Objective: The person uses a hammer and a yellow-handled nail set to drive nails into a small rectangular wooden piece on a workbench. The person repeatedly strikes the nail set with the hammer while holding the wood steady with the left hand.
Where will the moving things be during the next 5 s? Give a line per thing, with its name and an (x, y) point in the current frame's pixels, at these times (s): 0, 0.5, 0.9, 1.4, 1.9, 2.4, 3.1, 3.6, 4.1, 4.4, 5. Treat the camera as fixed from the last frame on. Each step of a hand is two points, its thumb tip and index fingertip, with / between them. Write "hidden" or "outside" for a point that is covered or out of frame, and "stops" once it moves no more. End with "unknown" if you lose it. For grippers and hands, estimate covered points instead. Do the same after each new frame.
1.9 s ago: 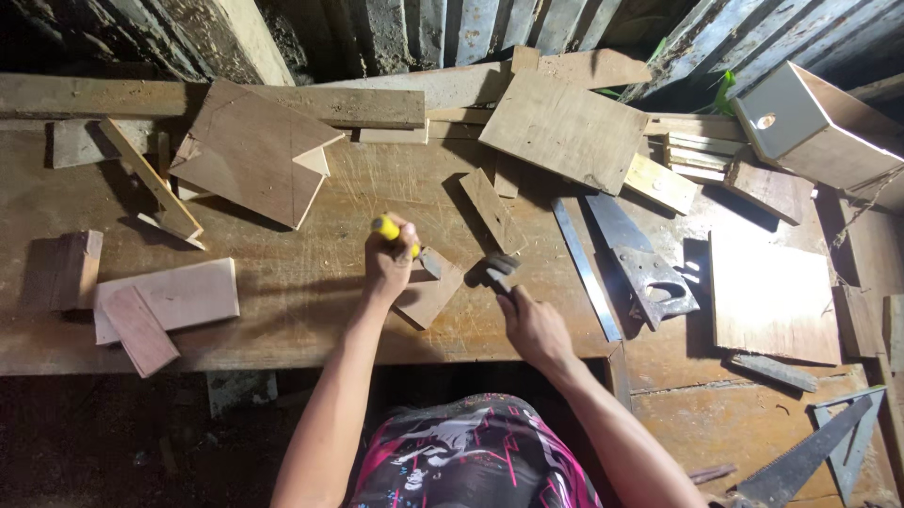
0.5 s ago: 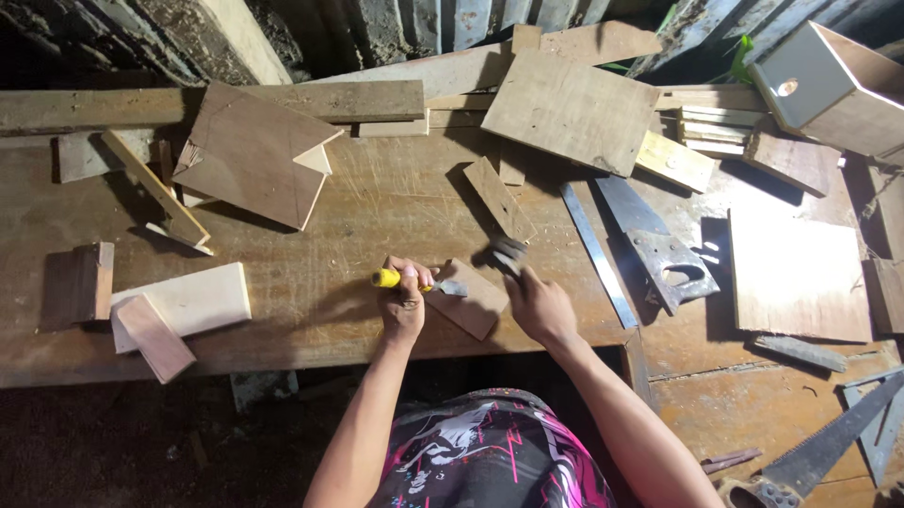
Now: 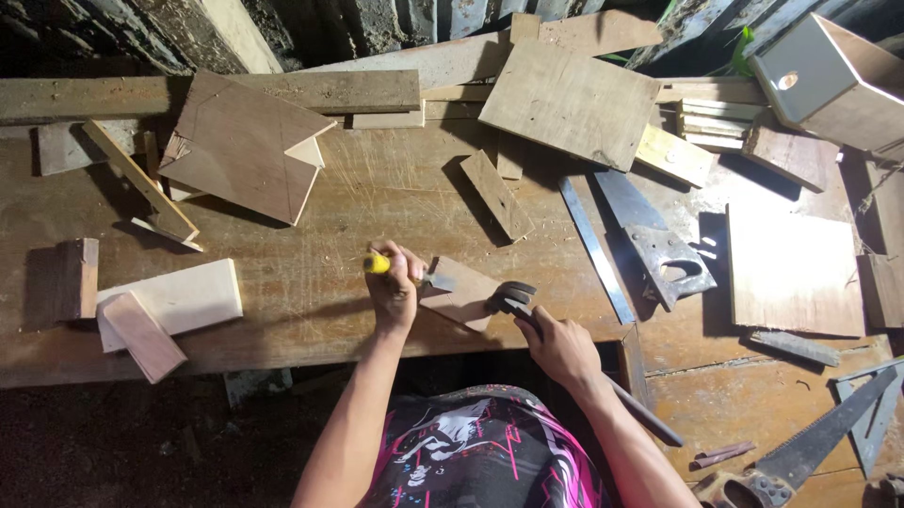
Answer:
yellow-handled chisel: (403, 272) (452, 230) (460, 225) (468, 223) (482, 223) (480, 235) (479, 240) (489, 240) (482, 239) (448, 224) (469, 226)
claw hammer: (528, 317) (530, 315) (526, 318) (527, 319) (525, 318) (524, 316) (545, 259) (594, 237) (586, 281) (541, 312) (514, 341)
left hand: (401, 253)/(400, 255) (446, 203)/(462, 217) (460, 197)/(474, 216) (473, 199)/(482, 219) (499, 216)/(493, 231) (509, 229)/(496, 245) (504, 242)/(492, 250) (506, 241)/(500, 241) (495, 238)/(493, 242) (468, 208)/(462, 230) (495, 216)/(482, 236)
right hand: (519, 321)/(536, 325) (519, 322)/(534, 318) (517, 324)/(530, 319) (516, 327)/(528, 320) (513, 326)/(525, 320) (514, 324)/(531, 324) (544, 276)/(552, 267) (584, 254)/(587, 242) (570, 295)/(568, 278) (537, 327)/(543, 323) (509, 347)/(523, 344)

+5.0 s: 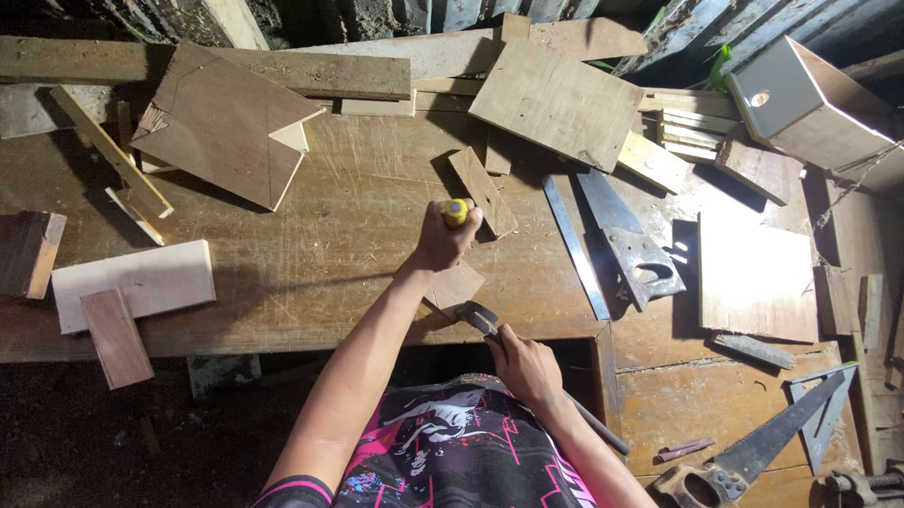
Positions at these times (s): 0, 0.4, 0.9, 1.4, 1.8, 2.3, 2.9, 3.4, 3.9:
yellow-handled chisel: (455, 220) (479, 227) (485, 230) (489, 234) (482, 238) (482, 229) (402, 216) (461, 222) (486, 224)
claw hammer: (494, 336) (495, 334) (608, 260) (601, 216) (576, 237) (551, 259) (491, 340) stops
left hand: (480, 211)/(468, 231) (504, 225)/(486, 240) (506, 233)/(496, 243) (505, 236)/(492, 245) (504, 244)/(497, 249) (498, 247)/(492, 245) (406, 194)/(401, 211) (483, 216)/(470, 229) (511, 230)/(499, 241)
right hand: (490, 341)/(503, 339) (490, 340)/(504, 339) (599, 294)/(597, 257) (599, 239)/(600, 232) (581, 258)/(593, 253) (546, 286)/(553, 272) (490, 347)/(504, 344) stops

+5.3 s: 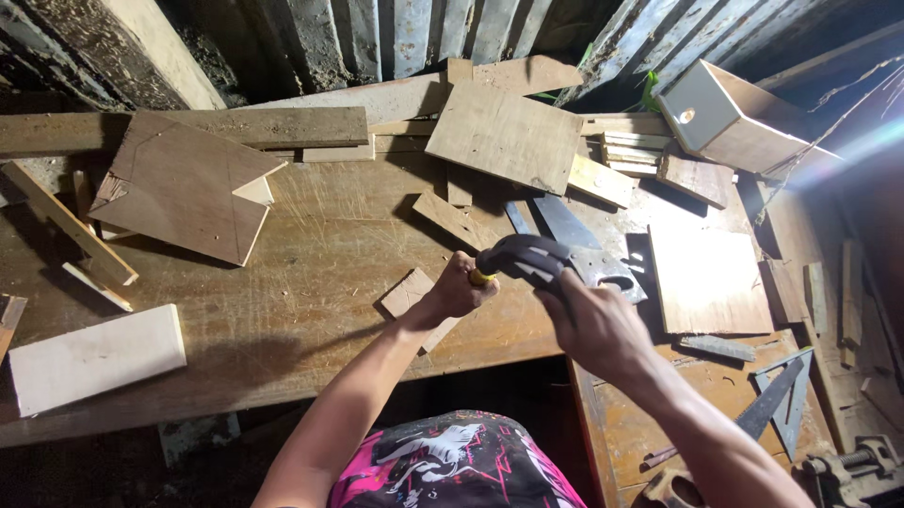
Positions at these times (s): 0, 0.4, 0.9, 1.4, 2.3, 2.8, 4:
yellow-handled chisel: (477, 278) (480, 274) (492, 275) (407, 250) (351, 272) (343, 255) (330, 282)
claw hammer: (548, 279) (545, 283) (554, 281) (528, 342) (463, 351) (488, 262) (469, 314)
small rectangular plywood piece: (418, 306) (418, 306) (418, 306) (418, 306) (408, 288) (410, 274) (410, 274)
left hand: (498, 283)/(487, 284) (501, 286)/(488, 289) (502, 287)/(492, 286) (419, 236)/(408, 247) (369, 250)/(365, 277) (363, 242)/(360, 258) (344, 271)/(341, 287)
right hand: (549, 298)/(553, 281) (548, 305)/(552, 302) (547, 302)/(556, 301) (525, 358)/(534, 352) (463, 358)/(476, 354) (487, 274)/(499, 279) (470, 324)/(483, 326)

